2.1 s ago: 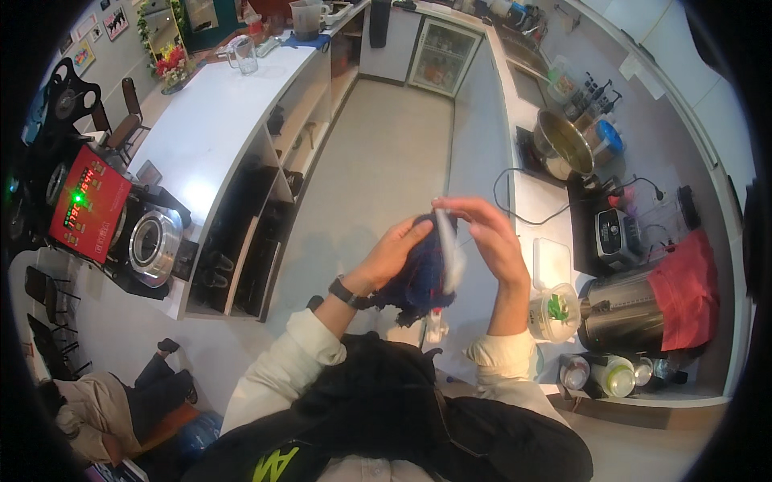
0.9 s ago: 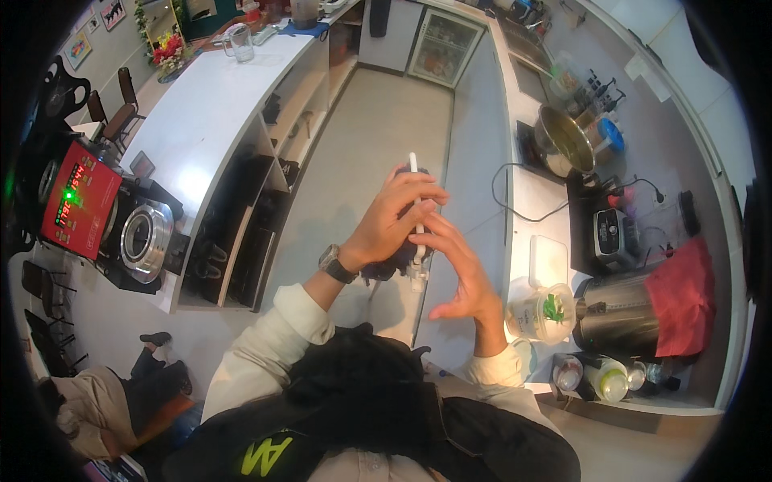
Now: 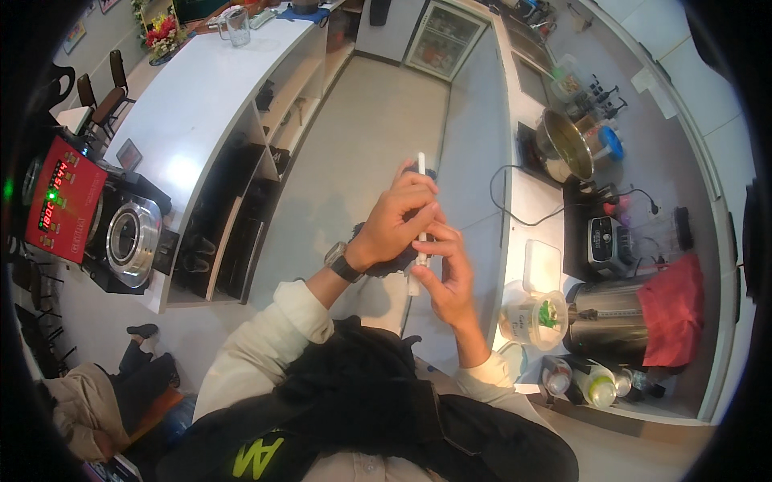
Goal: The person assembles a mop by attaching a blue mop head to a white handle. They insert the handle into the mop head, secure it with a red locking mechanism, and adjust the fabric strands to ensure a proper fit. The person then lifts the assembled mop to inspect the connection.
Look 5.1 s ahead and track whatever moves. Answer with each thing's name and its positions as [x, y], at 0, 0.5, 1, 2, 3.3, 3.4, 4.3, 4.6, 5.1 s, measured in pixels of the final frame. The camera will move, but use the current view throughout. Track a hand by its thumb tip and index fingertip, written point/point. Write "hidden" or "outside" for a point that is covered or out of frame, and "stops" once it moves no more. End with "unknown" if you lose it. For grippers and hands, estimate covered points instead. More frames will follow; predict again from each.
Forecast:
mop with blue strands, red clamp and long pole: [416, 241] [425, 242] [429, 253] [433, 243] [437, 253] [433, 252] [266, 252] [196, 311] [230, 304]
left hand: [434, 207]/[434, 220] [449, 208]/[443, 220] [460, 218]/[453, 231] [456, 270]/[443, 252] [468, 234]/[458, 234] [466, 235]/[454, 235] [264, 233]/[249, 219] [122, 338]/[110, 323] [213, 360]/[210, 351]
right hand: [409, 270]/[417, 245] [389, 280]/[435, 226] [405, 286]/[440, 250] [404, 290]/[457, 253] [440, 239]/[459, 201] [440, 238]/[462, 196] [356, 301]/[358, 307] [359, 249]/[335, 260] [382, 53]/[373, 76]

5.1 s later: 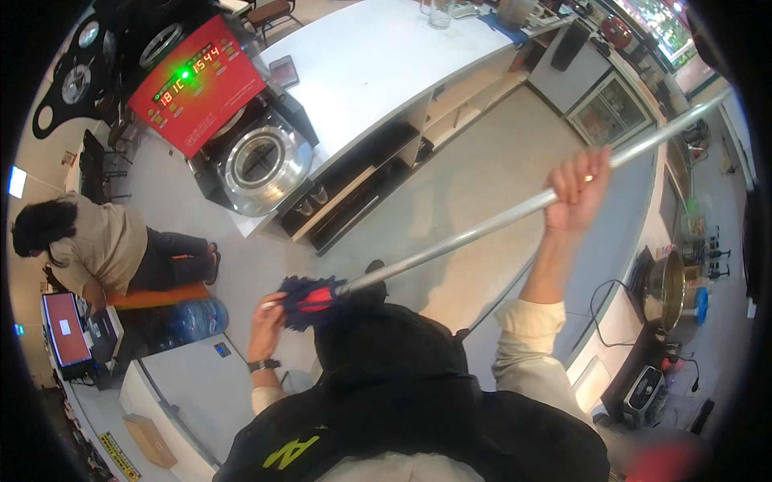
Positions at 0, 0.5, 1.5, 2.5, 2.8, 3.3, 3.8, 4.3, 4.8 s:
mop with blue strands, red clamp and long pole: [344, 289] [431, 202] [477, 206] [595, 126] [616, 120] [619, 106] [624, 94] [618, 93] [607, 99]
left hand: [277, 308]/[278, 296] [377, 252]/[372, 232] [413, 229]/[418, 218] [526, 193]/[533, 185] [543, 169]/[559, 150] [566, 148]/[578, 134] [581, 130]/[589, 123] [580, 134]/[584, 126] [574, 145]/[576, 139]
right hand: [607, 152]/[592, 171] [491, 118]/[491, 148] unknown

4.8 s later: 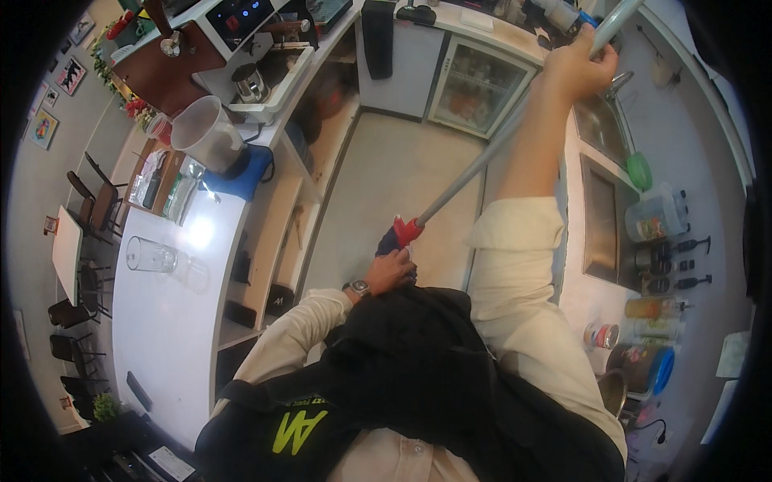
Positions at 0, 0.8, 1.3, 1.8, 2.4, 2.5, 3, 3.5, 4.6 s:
mop with blue strands, red clamp and long pole: [415, 227] [368, 191] [388, 231] [367, 241] [402, 224] [395, 228] [394, 240] [409, 236] [406, 253]
left hand: [409, 280]/[409, 268] [363, 247]/[366, 240] [334, 276]/[346, 270] [417, 208]/[414, 159] [482, 159]/[469, 177] [476, 157]/[464, 174] [425, 157]/[422, 175] [403, 184]/[405, 193] [380, 209]/[383, 213]
right hand: [585, 28]/[594, 38] [644, 3]/outside unknown

